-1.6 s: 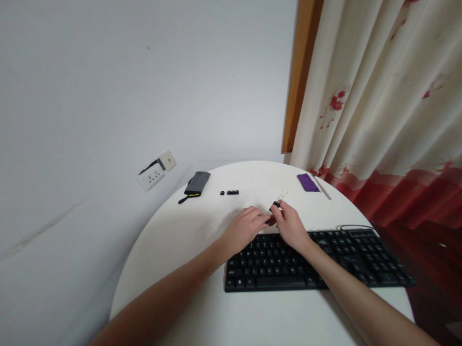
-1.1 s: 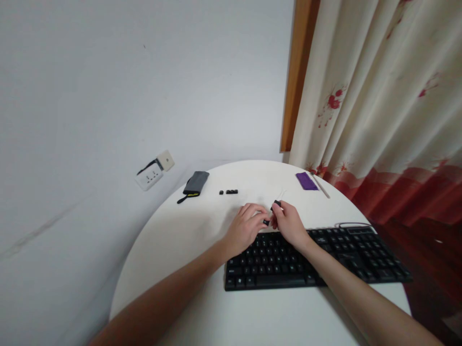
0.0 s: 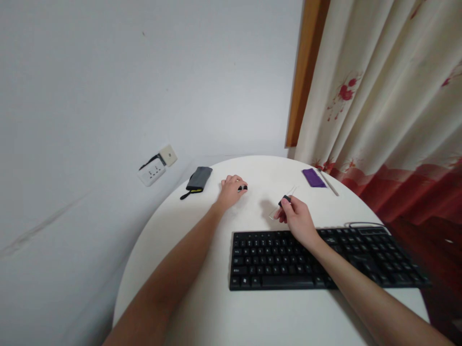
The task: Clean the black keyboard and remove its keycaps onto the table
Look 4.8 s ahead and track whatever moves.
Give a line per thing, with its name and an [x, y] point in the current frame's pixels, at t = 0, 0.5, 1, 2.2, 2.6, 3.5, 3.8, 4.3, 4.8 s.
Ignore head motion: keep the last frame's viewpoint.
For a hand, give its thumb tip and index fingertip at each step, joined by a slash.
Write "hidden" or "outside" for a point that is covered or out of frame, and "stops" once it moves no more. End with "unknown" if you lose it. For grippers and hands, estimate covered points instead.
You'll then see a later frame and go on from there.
wire keycap puller with black handle: [284, 201] [283, 201] [283, 201] [282, 202] [282, 202] [282, 202] [286, 201] [260, 181] [250, 183]
left hand: [246, 191]/[247, 186] [249, 189]/[249, 185] [246, 189]/[248, 183] [247, 189]/[247, 184] [247, 189]/[247, 184] [225, 179]/[231, 173] [229, 184]/[228, 177] [230, 193]/[228, 186] [230, 191]/[230, 189]
right hand: [282, 198]/[281, 210] [281, 199]/[281, 211] [280, 200]/[280, 211] [279, 200]/[279, 211] [279, 200]/[279, 211] [279, 200]/[278, 210] [282, 199]/[279, 208] [256, 188]/[255, 185] [246, 191]/[246, 189]

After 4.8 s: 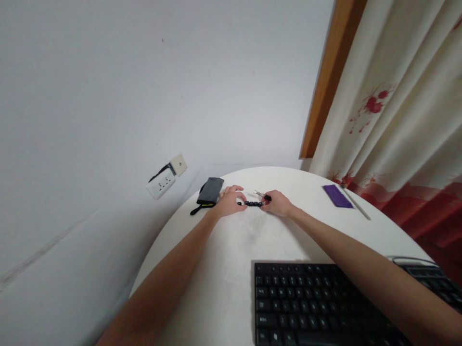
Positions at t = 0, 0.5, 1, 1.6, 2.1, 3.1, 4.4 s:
black keyboard: [367, 306] [367, 306] [367, 306] [367, 306] [367, 306] [367, 306] [340, 301]
wire keycap puller with black handle: [267, 198] [267, 199] [266, 199] [267, 199] [287, 186] [315, 244] [302, 249]
left hand: [245, 206]/[245, 203] [245, 207]/[245, 204] [245, 207]/[245, 204] [246, 208]/[245, 204] [236, 207]/[238, 199] [287, 260]/[292, 256] [287, 271]/[291, 259]
right hand: [263, 207]/[262, 205] [264, 207]/[263, 205] [262, 207]/[263, 205] [262, 208]/[262, 204] [275, 192]/[278, 191] [311, 247]/[307, 253] [296, 251]/[291, 254]

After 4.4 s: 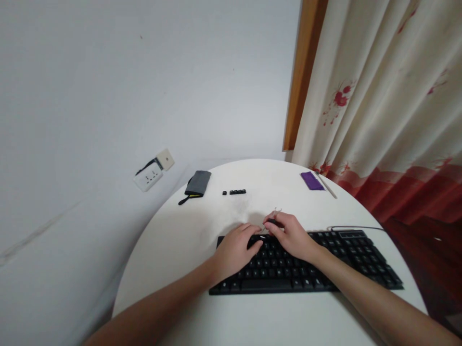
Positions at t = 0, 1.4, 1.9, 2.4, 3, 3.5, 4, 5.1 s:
wire keycap puller with black handle: [271, 221] [270, 219] [277, 216] [274, 222] [273, 189] [258, 186] stops
black keycap: hidden [261, 235] [260, 232] [259, 229] [262, 194] [252, 191] stops
left hand: [261, 242]/[265, 233] [261, 242]/[264, 234] [264, 240]/[267, 236] [259, 233]/[259, 227] [255, 229]/[260, 225] [256, 230]/[261, 234] stops
right hand: [266, 223]/[264, 226] [266, 221]/[265, 228] [271, 213]/[269, 224] [265, 225]/[264, 225] [265, 198]/[266, 198] [255, 193]/[255, 192] stops

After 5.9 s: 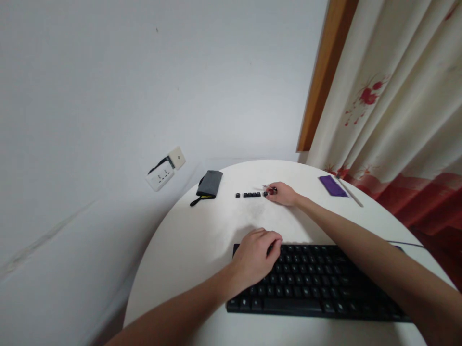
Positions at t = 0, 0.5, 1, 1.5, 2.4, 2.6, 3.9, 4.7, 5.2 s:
wire keycap puller with black handle: [272, 189] [273, 189] [305, 193] [303, 233] [298, 229] [298, 226] [299, 235] [294, 193] [278, 189]
black keycap: hidden hidden hidden hidden [283, 241] [281, 239] [283, 239] [283, 197] [272, 193]
left hand: [278, 242]/[283, 245] [278, 242]/[283, 245] [276, 242]/[283, 243] [281, 249]/[288, 252] [287, 251]/[287, 242] [283, 244]/[285, 236] [282, 242]/[279, 236] [277, 238]/[283, 235] [276, 241]/[284, 234]
right hand: [268, 197]/[268, 196] [268, 196]/[268, 193] [297, 194]/[289, 193] [293, 238]/[293, 245] [293, 229]/[289, 238] [293, 226]/[289, 236] [289, 242]/[284, 239] [287, 201]/[284, 199] [276, 196]/[272, 195]

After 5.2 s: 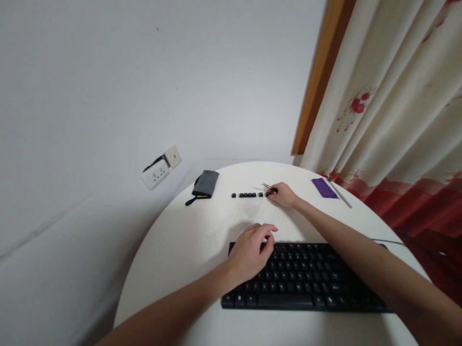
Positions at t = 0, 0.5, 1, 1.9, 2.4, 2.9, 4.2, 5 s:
wire keycap puller with black handle: [274, 189] [272, 190] [273, 189] [273, 189] [272, 189] [278, 183] [298, 236] [298, 226]
left hand: [271, 238]/[279, 232] [273, 238]/[282, 230] [275, 238]/[285, 226] [275, 238]/[284, 225] [274, 238]/[283, 225] [274, 238]/[282, 231] [277, 243]/[285, 245] [282, 248]/[282, 233]
right hand: [271, 196]/[267, 195] [269, 196]/[266, 196] [269, 197]/[268, 195] [268, 197]/[267, 194] [269, 197]/[267, 194] [272, 189]/[271, 183] [295, 239]/[293, 246] [296, 228]/[293, 236]

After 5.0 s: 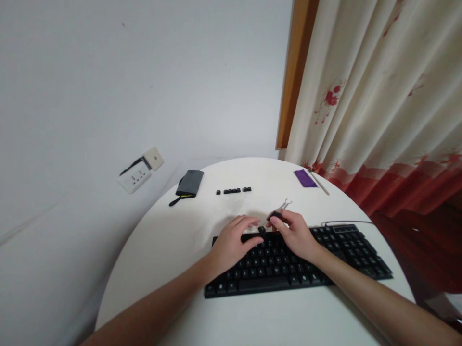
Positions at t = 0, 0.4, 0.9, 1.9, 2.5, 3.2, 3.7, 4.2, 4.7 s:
wire keycap puller with black handle: [274, 216] [274, 218] [272, 218] [273, 218] [276, 228] [276, 185] [263, 186] stops
black keycap: [261, 230] [259, 232] hidden hidden [260, 231] [264, 188] [255, 190] stops
left hand: [260, 239]/[260, 224] [258, 237]/[261, 229] [261, 239]/[264, 236] [262, 243]/[263, 240] [259, 235]/[260, 230] [252, 229]/[259, 230] stops
right hand: [271, 218]/[270, 226] [269, 220]/[267, 228] [266, 221]/[267, 229] [268, 219]/[268, 229] [266, 236]/[266, 234] [267, 192]/[266, 191] [257, 192]/[257, 190] stops

